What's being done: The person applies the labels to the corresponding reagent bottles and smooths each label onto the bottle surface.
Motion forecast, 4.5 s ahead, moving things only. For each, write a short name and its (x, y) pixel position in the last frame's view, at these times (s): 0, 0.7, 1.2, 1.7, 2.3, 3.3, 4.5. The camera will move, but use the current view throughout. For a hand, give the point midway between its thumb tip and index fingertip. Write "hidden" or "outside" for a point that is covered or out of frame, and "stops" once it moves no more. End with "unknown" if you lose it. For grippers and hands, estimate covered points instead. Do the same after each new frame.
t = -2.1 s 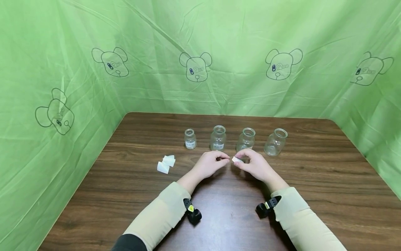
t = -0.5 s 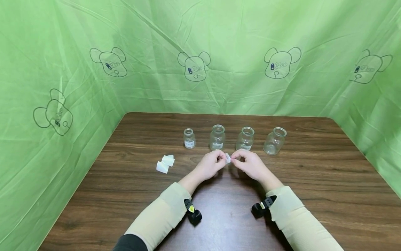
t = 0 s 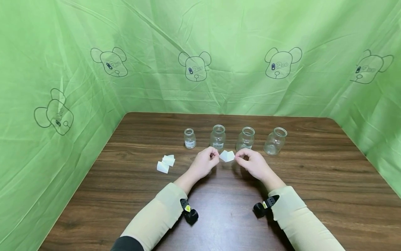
white adhesive label: (230, 156) (235, 157) (243, 157) (245, 157) (247, 158) (248, 158) (241, 158)
label backing paper: (224, 156) (206, 150) (188, 143) (175, 144) (170, 150) stops
left hand: (217, 158) (197, 153) (179, 146) (167, 147) (161, 152) (169, 149) (227, 161)
right hand: (235, 159) (242, 158) (251, 158) (253, 159) (255, 160) (256, 160) (249, 161)

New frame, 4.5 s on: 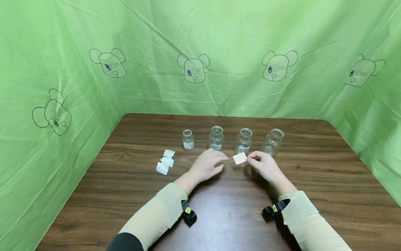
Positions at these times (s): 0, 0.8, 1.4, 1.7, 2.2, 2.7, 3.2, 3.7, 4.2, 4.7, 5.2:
white adhesive label: (239, 158) (243, 156) (243, 154) (245, 155) (253, 154) (253, 156) (254, 159) (259, 157) (268, 155) (272, 154) (273, 152)
left hand: (225, 162) (237, 159) (237, 157) (239, 157) (248, 154) (249, 156) (252, 161) (255, 160) (263, 154) (266, 153) (267, 152)
right hand: (247, 161) (250, 159) (250, 157) (250, 157) (259, 156) (258, 157) (256, 158) (264, 157) (273, 156) (277, 156) (278, 155)

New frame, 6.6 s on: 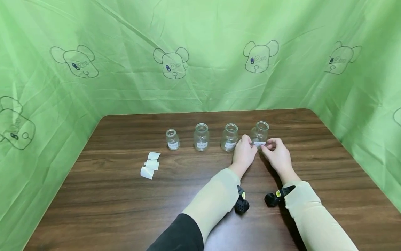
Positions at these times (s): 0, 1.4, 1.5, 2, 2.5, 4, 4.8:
right hand: (266, 144) (270, 142) (271, 142) (268, 142) (269, 141) (274, 137) (275, 136)

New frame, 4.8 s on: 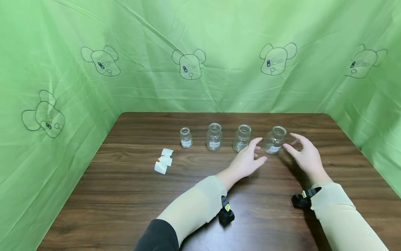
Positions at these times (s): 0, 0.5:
left hand: (265, 148) (244, 140)

